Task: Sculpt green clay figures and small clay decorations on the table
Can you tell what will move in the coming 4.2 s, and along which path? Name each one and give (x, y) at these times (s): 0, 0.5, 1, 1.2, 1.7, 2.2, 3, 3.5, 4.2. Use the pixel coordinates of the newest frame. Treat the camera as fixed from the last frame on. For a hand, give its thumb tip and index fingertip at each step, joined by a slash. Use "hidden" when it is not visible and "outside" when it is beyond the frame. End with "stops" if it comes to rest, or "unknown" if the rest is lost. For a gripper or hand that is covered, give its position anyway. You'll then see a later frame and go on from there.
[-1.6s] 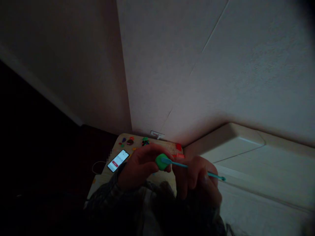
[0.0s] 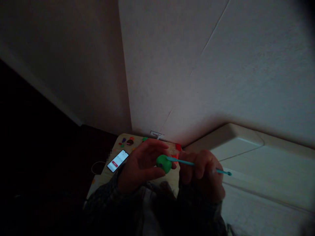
green clay head with purple face: (164, 163) (163, 160) (163, 157) (164, 158) (162, 162) (161, 161) (162, 163) (162, 161) (164, 158)
teal sculpting tool with flat tip: (198, 166) (197, 168) (197, 168) (198, 166) (199, 168) (198, 171) (199, 172) (198, 172) (201, 161)
left hand: (165, 176)/(166, 149) (164, 171)/(166, 144) (165, 164)/(170, 152) (167, 164)/(171, 152) (156, 170)/(166, 160) (161, 176)/(169, 160) (171, 182)/(170, 161) (172, 180)/(169, 161) (158, 159)/(169, 154)
right hand: (210, 164)/(197, 179) (211, 168)/(197, 182) (208, 169)/(196, 182) (208, 167)/(197, 180) (214, 173)/(199, 186) (209, 174)/(197, 188) (211, 174)/(198, 191) (209, 174)/(197, 189) (210, 168)/(195, 157)

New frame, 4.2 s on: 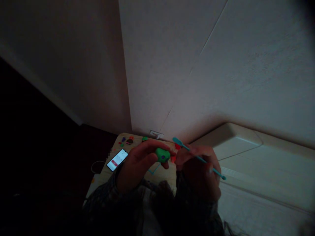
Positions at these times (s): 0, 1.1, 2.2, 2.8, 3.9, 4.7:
green clay head with purple face: (163, 155) (163, 159) (163, 165) stops
teal sculpting tool with flat tip: (199, 158) (201, 163) (195, 157) (196, 159) (197, 160) (199, 165)
left hand: (157, 156)/(168, 152) (160, 169)/(167, 158) (161, 178)/(164, 163) (164, 177)/(162, 165) stops
right hand: (208, 165)/(193, 155) (206, 165)/(191, 171) (202, 156)/(190, 162) (201, 160)/(188, 165) (202, 160)/(187, 168) (205, 167)/(193, 179)

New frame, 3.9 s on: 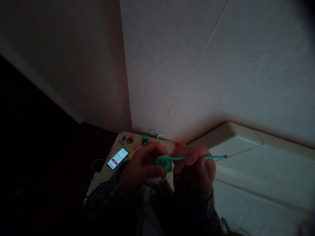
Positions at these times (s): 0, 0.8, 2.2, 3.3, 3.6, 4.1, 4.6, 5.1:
teal sculpting tool with flat tip: (195, 158) (198, 163) (199, 166) (202, 162) (203, 162) (203, 161) (200, 161) (203, 163)
left hand: (162, 173)/(162, 164) (163, 174)/(162, 162) (166, 176)/(162, 161) (163, 172)/(165, 154) (165, 171)/(167, 155) (164, 172)/(168, 156) (164, 170)/(168, 156) (161, 165)/(169, 152)
right hand: (201, 158)/(186, 166) (204, 165)/(192, 177) (201, 170)/(190, 181) (206, 166)/(196, 173) (206, 163)/(193, 171) (205, 162)/(193, 170) (204, 162)/(192, 172) (207, 167)/(196, 176)

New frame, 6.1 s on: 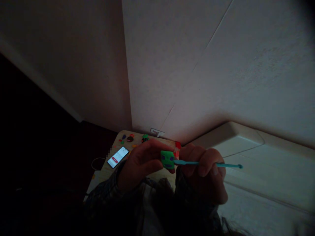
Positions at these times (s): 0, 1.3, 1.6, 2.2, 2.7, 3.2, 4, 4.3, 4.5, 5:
green clay head with purple face: (167, 160) (164, 158) (166, 159) hidden hidden (170, 149) (179, 167) (183, 168) (181, 169) (178, 166)
teal sculpting tool with flat tip: (208, 164) (190, 156) (198, 160) (203, 150) (196, 147) (217, 151) (228, 154) (228, 154) (232, 156) (231, 157)
left hand: (164, 165)/(172, 153) (162, 163)/(169, 154) (170, 169)/(172, 156) unknown
right hand: (212, 168)/(201, 177) (198, 157)/(182, 160) (207, 160)/(189, 165) (209, 148)/(193, 156) (201, 145)/(188, 151) (212, 150)/(200, 152) (237, 152)/(222, 162) (234, 154)/(220, 164) (238, 156)/(226, 168) (237, 156)/(228, 172)

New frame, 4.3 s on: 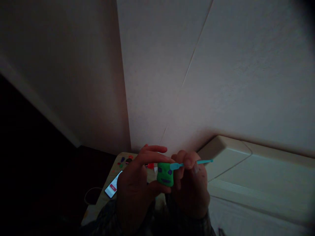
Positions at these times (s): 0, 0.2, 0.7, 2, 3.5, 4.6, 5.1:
green clay head with purple face: (165, 174) (165, 175) (164, 174) (165, 173) (163, 173) (136, 167) (139, 178)
teal sculpting tool with flat tip: hidden hidden hidden hidden hidden (175, 172) (159, 183)
left hand: (175, 190)/(169, 163) (174, 189)/(169, 164) (169, 178)/(168, 165) (175, 191)/(167, 163) (174, 188)/(165, 165) (138, 169)/(135, 163) (141, 180)/(138, 175)
right hand: (196, 163)/(187, 170) (198, 164)/(190, 172) (198, 164)/(191, 174) (198, 164)/(191, 175) (196, 169)/(187, 179) (176, 173)/(171, 180) (159, 186)/(158, 188)

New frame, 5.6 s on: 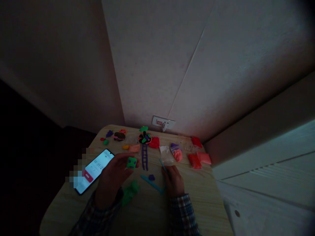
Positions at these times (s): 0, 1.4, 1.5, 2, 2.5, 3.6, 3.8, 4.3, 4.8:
green clay head with purple face: (132, 163) (143, 126) (143, 126) (147, 131) (147, 133) (150, 135) stops
small purple clay lump: (152, 178) (155, 172) (158, 158) (160, 106) (154, 91) hidden hidden hidden hidden
left hand: (135, 166)/(132, 157) (145, 130)/(141, 121) (147, 131)/(144, 121) (150, 135)/(150, 126) (152, 138)/(149, 126) (155, 141)/(155, 129) (155, 142)/(155, 129) (155, 144)/(156, 132) (153, 142)/(154, 130)
right hand: (164, 169)/(161, 168) (160, 172)/(158, 173) (164, 162)/(164, 164) (169, 124)/(169, 121) (164, 124)/(166, 125) (158, 128)/(156, 124) (161, 128)/(161, 128) (161, 127)/(163, 133) (159, 128)/(161, 129)

